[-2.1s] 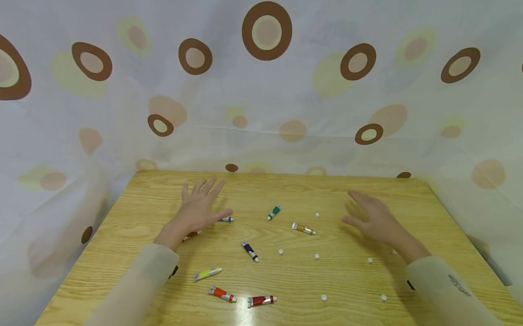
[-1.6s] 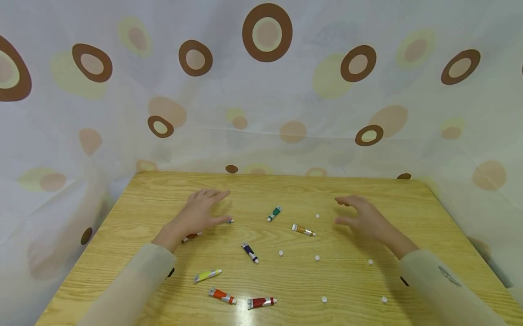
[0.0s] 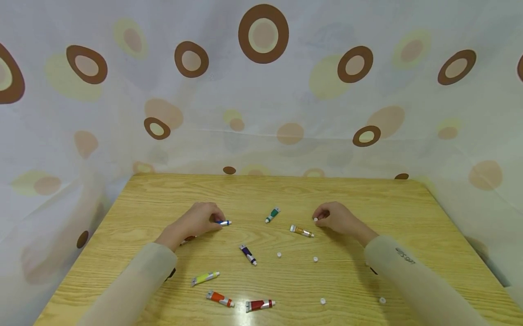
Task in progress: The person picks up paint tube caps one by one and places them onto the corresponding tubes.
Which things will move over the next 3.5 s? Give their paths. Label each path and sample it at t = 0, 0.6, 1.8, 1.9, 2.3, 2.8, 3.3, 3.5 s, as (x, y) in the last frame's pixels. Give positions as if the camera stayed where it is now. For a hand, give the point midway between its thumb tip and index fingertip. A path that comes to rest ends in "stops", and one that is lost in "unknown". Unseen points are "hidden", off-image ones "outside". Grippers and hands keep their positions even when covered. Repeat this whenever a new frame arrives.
blue paint tube: (221, 222) (228, 218) (244, 215) (245, 215) (251, 214) (260, 217) (273, 221) (278, 224)
small white cap: (315, 219) (316, 216) (325, 207) (326, 207) (328, 209) (326, 212) (320, 218) (315, 224)
left hand: (231, 223) (237, 219) (254, 216) (255, 216) (261, 216) (270, 218) (280, 223) (285, 227)
right hand: (317, 220) (319, 216) (327, 208) (328, 208) (329, 209) (327, 212) (321, 218) (317, 223)

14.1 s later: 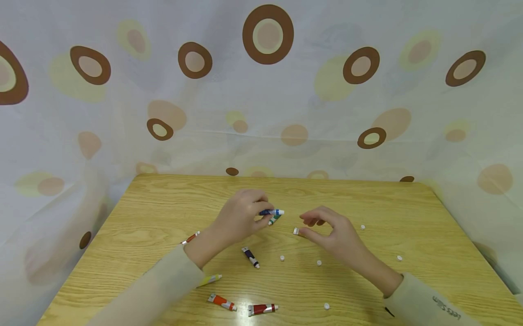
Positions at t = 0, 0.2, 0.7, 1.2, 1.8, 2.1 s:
blue paint tube: (270, 212) (267, 210) (255, 204) (250, 200) stops
small white cap: (282, 212) (278, 209) (265, 203) (260, 200) (256, 201) (255, 204)
left hand: (278, 211) (273, 208) (264, 204) (259, 202) stops
right hand: (304, 223) (307, 225) (313, 232) (318, 247) (321, 257) (321, 261)

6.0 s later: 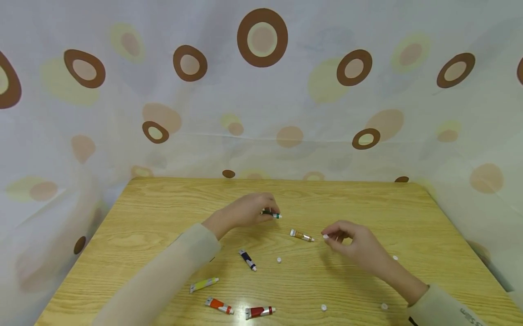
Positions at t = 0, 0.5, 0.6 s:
small white cap: (325, 236) (330, 227) (330, 227)
right hand: (326, 235) (329, 227) (330, 225)

